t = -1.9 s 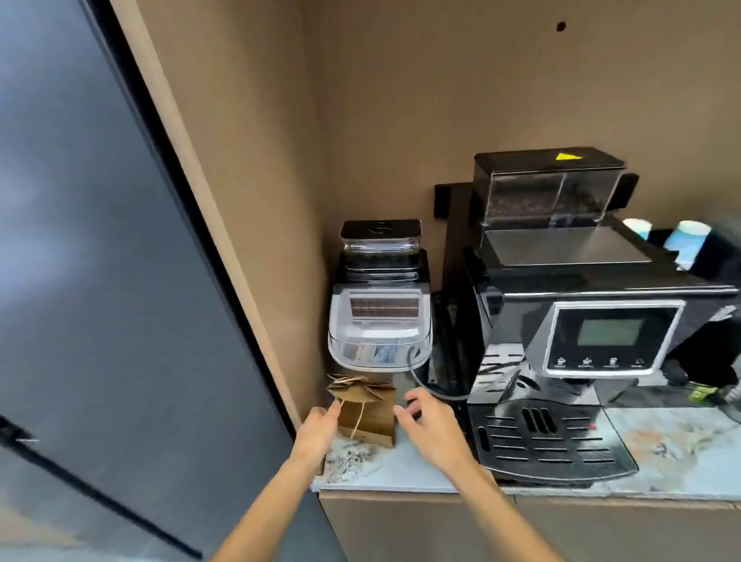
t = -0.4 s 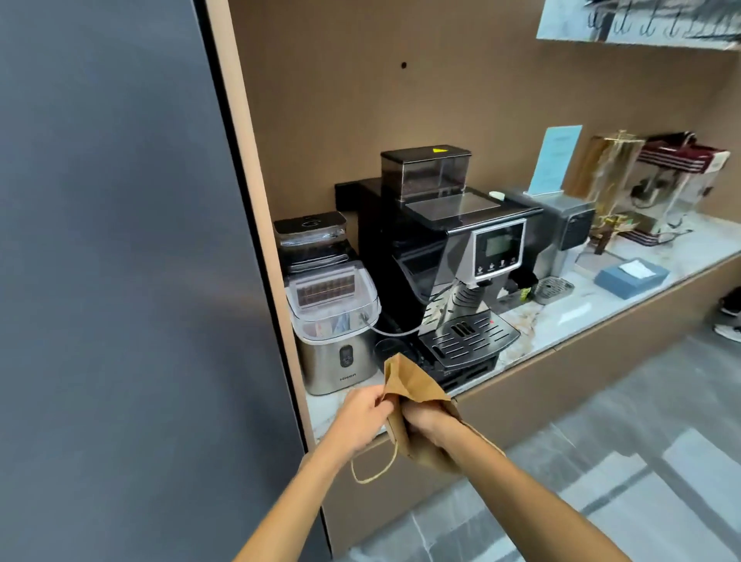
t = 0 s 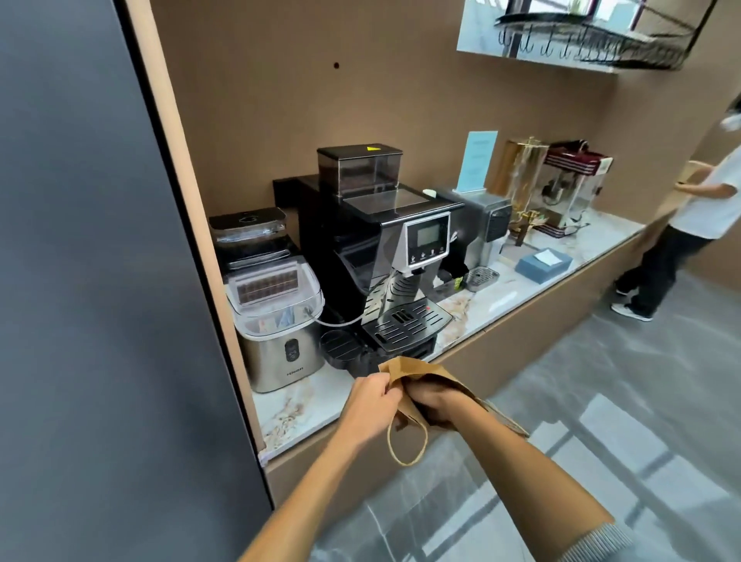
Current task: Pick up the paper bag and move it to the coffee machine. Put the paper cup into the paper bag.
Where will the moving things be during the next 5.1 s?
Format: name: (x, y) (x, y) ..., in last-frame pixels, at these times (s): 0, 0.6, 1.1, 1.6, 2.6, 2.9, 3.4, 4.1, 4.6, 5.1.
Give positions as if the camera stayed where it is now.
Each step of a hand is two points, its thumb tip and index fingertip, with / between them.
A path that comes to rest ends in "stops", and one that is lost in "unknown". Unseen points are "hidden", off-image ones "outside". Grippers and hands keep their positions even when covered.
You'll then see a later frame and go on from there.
brown paper bag: (434, 394) (567, 404) (640, 392) (638, 360) (552, 275) (535, 261) (486, 263) (457, 266) (462, 256) (459, 262)
left hand: (390, 389)/(386, 404) (520, 387)/(527, 400) (615, 380)/(607, 392) (616, 335)/(616, 323) (518, 263)/(527, 251) (510, 252)/(514, 243) (468, 267)/(469, 258) (442, 268)/(445, 252) (449, 270)/(441, 250) (450, 270)/(441, 250)
right hand: (393, 380)/(388, 391) (522, 381)/(519, 386) (589, 390)/(581, 381) (616, 364)/(602, 352) (529, 270)/(526, 272) (522, 266)/(514, 267) (491, 251)/(484, 253) (459, 261)/(449, 254) (461, 235)/(457, 235) (402, 202)/(401, 200)

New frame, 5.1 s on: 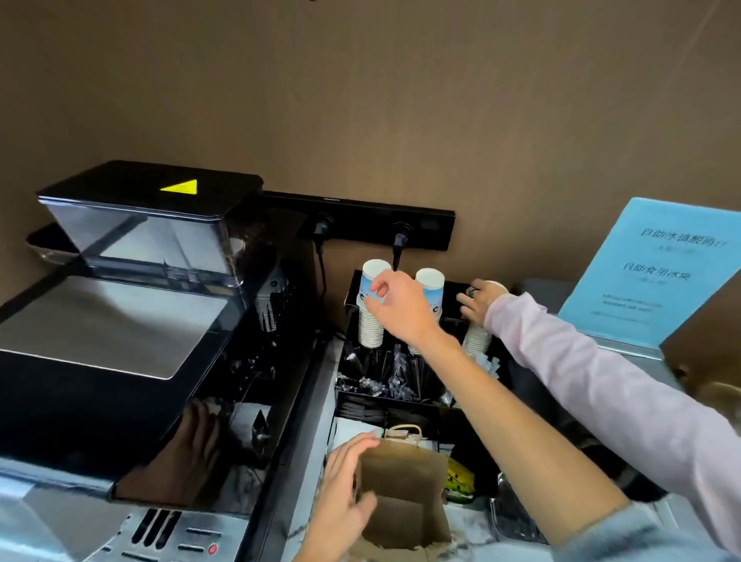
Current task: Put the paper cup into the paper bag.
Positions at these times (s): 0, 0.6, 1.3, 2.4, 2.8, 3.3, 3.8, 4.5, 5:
brown paper bag: (402, 501) (397, 497) (396, 501) (393, 534) (383, 526) (393, 500) (406, 498) (406, 516) (406, 504)
blue and white paper cup: (373, 282) (369, 285) (366, 238) (401, 462) (423, 483) (404, 515) (400, 517) stops
left hand: (369, 499)/(383, 442) (370, 501)/(381, 443) (367, 504)/(383, 446) (363, 498)/(377, 444) (362, 502)/(381, 443) (375, 502)/(384, 448) (368, 476)/(386, 452) stops
right hand: (370, 300)/(373, 294) (368, 275)/(378, 268) (382, 230)/(381, 206) (395, 503)/(407, 415) (397, 503)/(430, 465) (400, 529)/(386, 469) (382, 531)/(382, 482) (390, 502)/(399, 480) (372, 375)/(368, 360)

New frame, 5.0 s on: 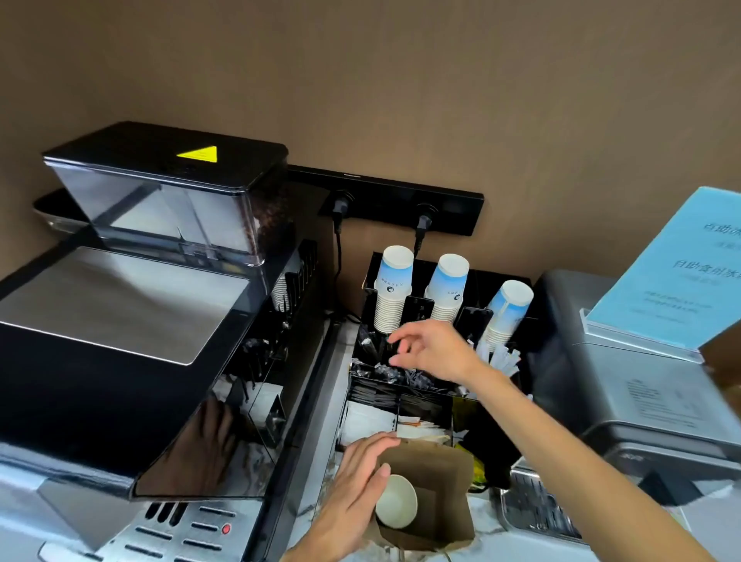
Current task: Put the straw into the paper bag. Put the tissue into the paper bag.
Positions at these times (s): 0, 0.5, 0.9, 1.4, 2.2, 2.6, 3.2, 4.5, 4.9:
brown paper bag: (424, 496) (425, 496) (425, 496) (424, 505) (430, 499) (434, 505) (479, 519) (500, 522) (501, 522)
plastic-wrapped straw: hidden (367, 347) (515, 346) hidden hidden hidden hidden hidden hidden
white tissue: hidden hidden hidden hidden hidden outside outside outside (652, 548)
left hand: (387, 461)/(402, 439) (390, 462)/(402, 438) (387, 464)/(403, 440) (385, 465)/(403, 441) (395, 468)/(411, 441) (396, 467)/(414, 441) (453, 485)/(468, 462) (484, 488)/(484, 458) (479, 488)/(486, 459)
right hand: (392, 363)/(388, 347) (369, 355)/(378, 364) (543, 306)/(527, 333) (403, 495)/(421, 507) (436, 496)/(417, 497) (413, 526)/(413, 518) outside outside (648, 538)/(623, 532)

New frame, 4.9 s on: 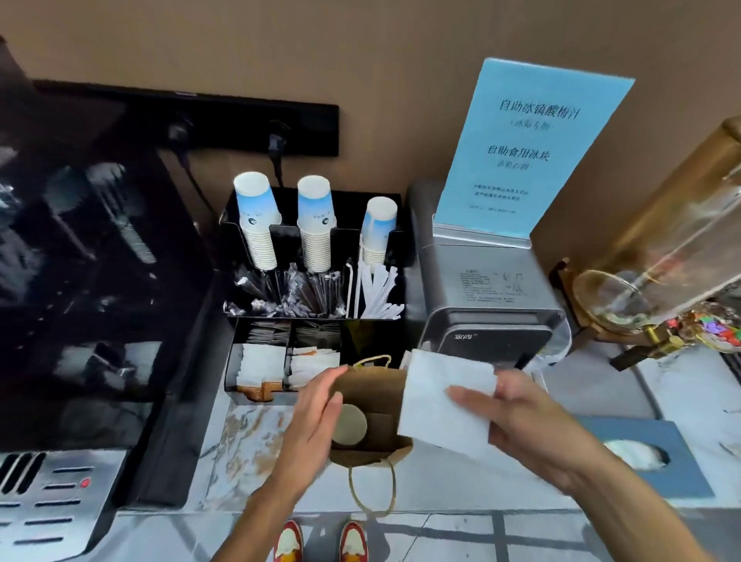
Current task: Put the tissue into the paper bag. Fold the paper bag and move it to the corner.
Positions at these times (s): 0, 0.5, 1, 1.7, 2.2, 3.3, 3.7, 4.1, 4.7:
brown paper bag: (369, 417) (379, 420) (374, 423) (371, 421) (362, 419) (349, 438) (349, 435) (349, 441) (356, 437)
white tissue: (446, 402) (393, 439) (386, 436) (377, 432) (377, 432) hidden hidden hidden hidden
left hand: (339, 391)/(348, 366) (333, 399)/(349, 374) (330, 402)/(346, 376) (297, 424)/(309, 388) (347, 465)/(340, 407) (312, 429)/(332, 433) (344, 432)/(351, 392) (349, 424)/(350, 423) (338, 434)/(341, 419)
right hand: (448, 395)/(434, 396) (369, 412)/(373, 414) (360, 423)/(366, 416) (451, 491)/(443, 456) (380, 456)/(383, 401) (389, 439)/(373, 434) (361, 435)/(370, 412) (349, 428)/(355, 416) (373, 447)/(377, 421)

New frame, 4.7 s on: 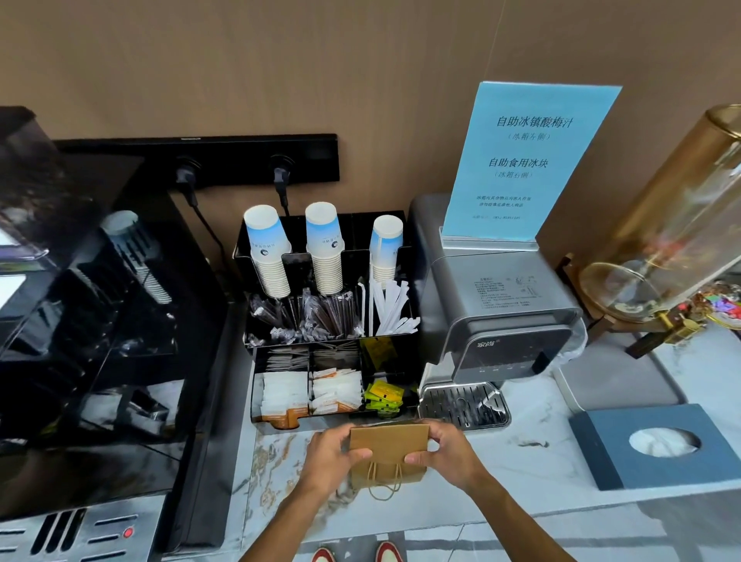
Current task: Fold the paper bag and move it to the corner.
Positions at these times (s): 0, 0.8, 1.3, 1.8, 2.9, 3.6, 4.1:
brown paper bag: (388, 455) (388, 451) (375, 417) (382, 405) outside outside outside
left hand: (369, 455)/(370, 439) (368, 444)/(372, 440) (350, 390)/(356, 389) (358, 356)/(370, 351) outside outside outside
right hand: (406, 463)/(405, 436) (414, 447)/(420, 459) (405, 386)/(416, 403) (429, 360)/(408, 357) outside outside outside

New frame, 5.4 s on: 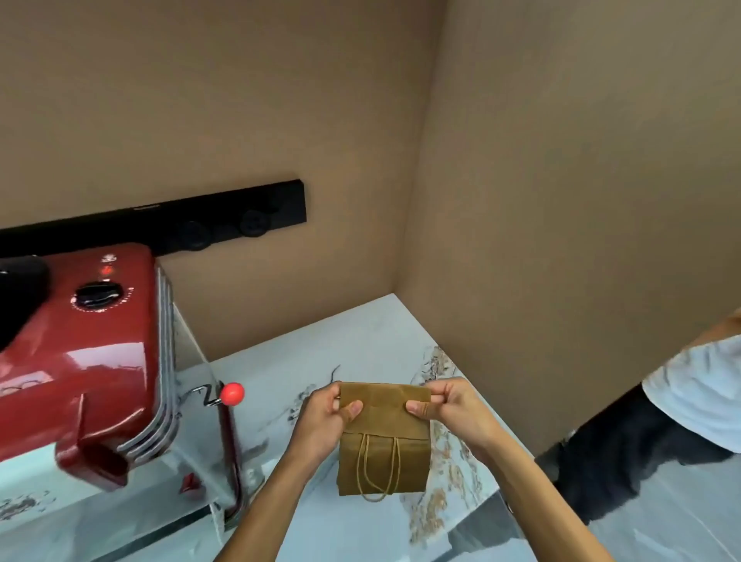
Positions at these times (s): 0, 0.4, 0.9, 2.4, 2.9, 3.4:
brown paper bag: (384, 439) (383, 398) (391, 397) hidden hidden hidden
left hand: (356, 399)/(360, 398) (360, 395)/(355, 396) (370, 413)/(367, 407) unknown
right hand: (406, 406)/(405, 409) (396, 384)/(403, 383) (395, 390)/(405, 386) unknown

